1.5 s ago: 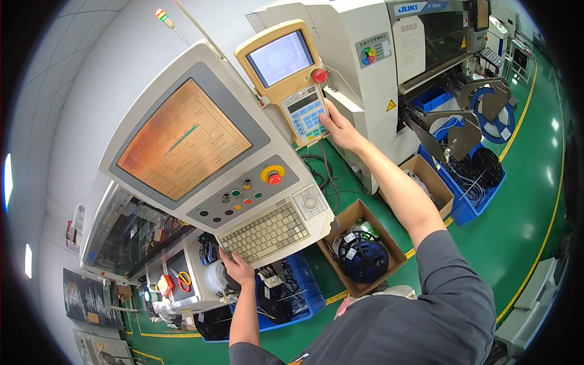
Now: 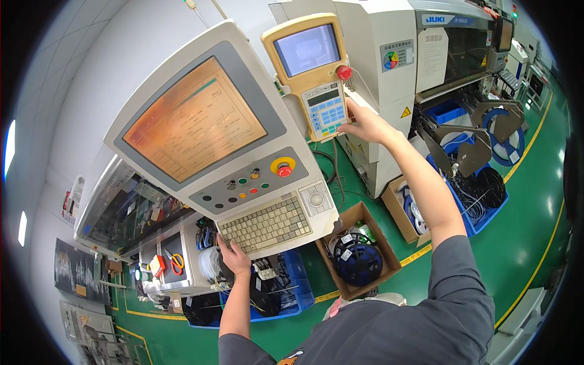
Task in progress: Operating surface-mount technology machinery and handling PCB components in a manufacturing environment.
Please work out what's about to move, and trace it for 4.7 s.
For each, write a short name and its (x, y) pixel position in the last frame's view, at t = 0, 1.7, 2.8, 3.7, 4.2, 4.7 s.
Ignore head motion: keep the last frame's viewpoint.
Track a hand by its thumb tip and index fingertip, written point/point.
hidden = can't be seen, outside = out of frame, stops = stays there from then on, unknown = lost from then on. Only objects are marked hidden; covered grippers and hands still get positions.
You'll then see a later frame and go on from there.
right hand: (341, 129)/(337, 105) (342, 129)/(337, 106) (330, 108)/(331, 88) (325, 89)/(329, 85) (334, 107)/(334, 98) (341, 114)/(335, 100)

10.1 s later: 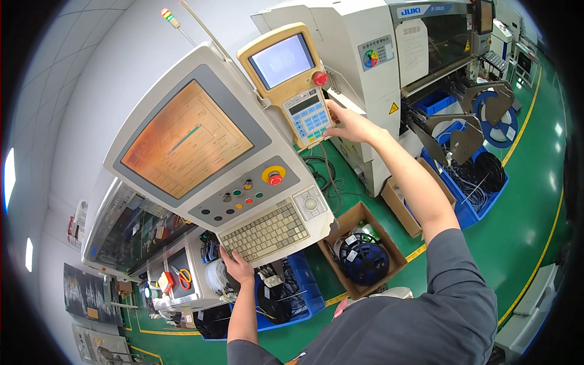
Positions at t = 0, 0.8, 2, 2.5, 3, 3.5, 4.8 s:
right hand: (326, 134)/(321, 109) (327, 158)/(332, 136) (304, 226)/(299, 219) (316, 192)/(328, 175) (319, 195)/(329, 174) (310, 198)/(327, 175) (289, 213)/(286, 206)

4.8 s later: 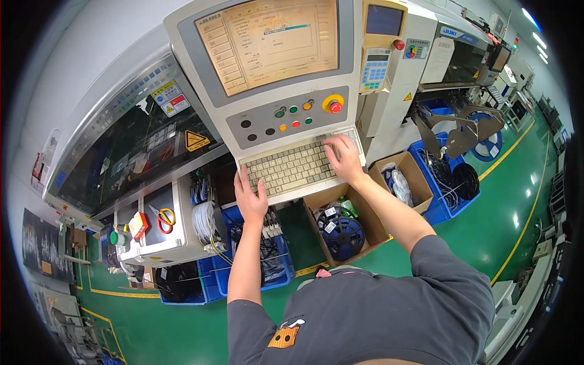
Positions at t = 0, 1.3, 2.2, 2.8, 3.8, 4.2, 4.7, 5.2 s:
right hand: (325, 151)/(324, 142) (295, 112)/(298, 106) (293, 114)/(296, 108) (354, 143)/(360, 137) unknown

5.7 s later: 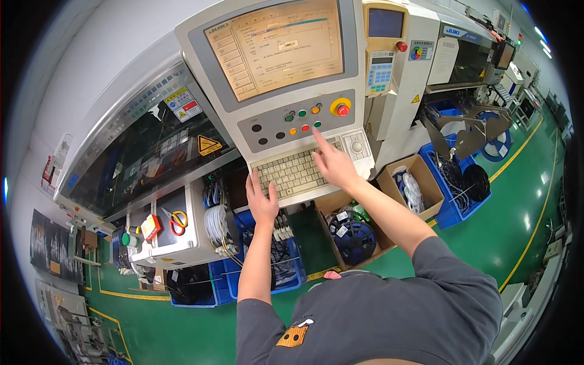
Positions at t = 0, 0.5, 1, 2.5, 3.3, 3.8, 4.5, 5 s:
right hand: (318, 154)/(320, 128) (309, 142)/(307, 112) (369, 142)/(380, 134) (370, 146)/(369, 144) (369, 146)/(369, 144) (369, 145)/(368, 144) (367, 147)/(369, 145) (371, 165)/(372, 159)

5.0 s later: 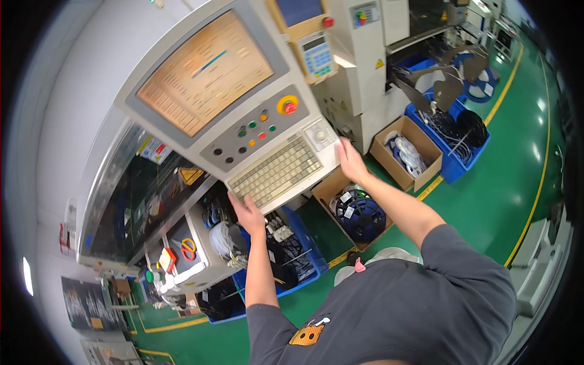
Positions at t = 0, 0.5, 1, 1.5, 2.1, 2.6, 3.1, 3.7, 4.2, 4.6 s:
left hand: (250, 198)/(231, 194) (349, 282)/(343, 276) (366, 276)/(360, 271) (357, 356)/(354, 357) outside/(318, 364) outside outside (156, 326)/(159, 326) (155, 302)/(156, 301) (148, 304)/(150, 302)
right hand: (340, 148)/(342, 141) (431, 249)/(433, 250) (430, 250)/(431, 250) (413, 253)/(414, 250) (285, 324)/(287, 320) (229, 339)/(232, 335) (201, 334)/(206, 332) (164, 322)/(167, 322) (172, 337)/(175, 339) (158, 317)/(161, 318)

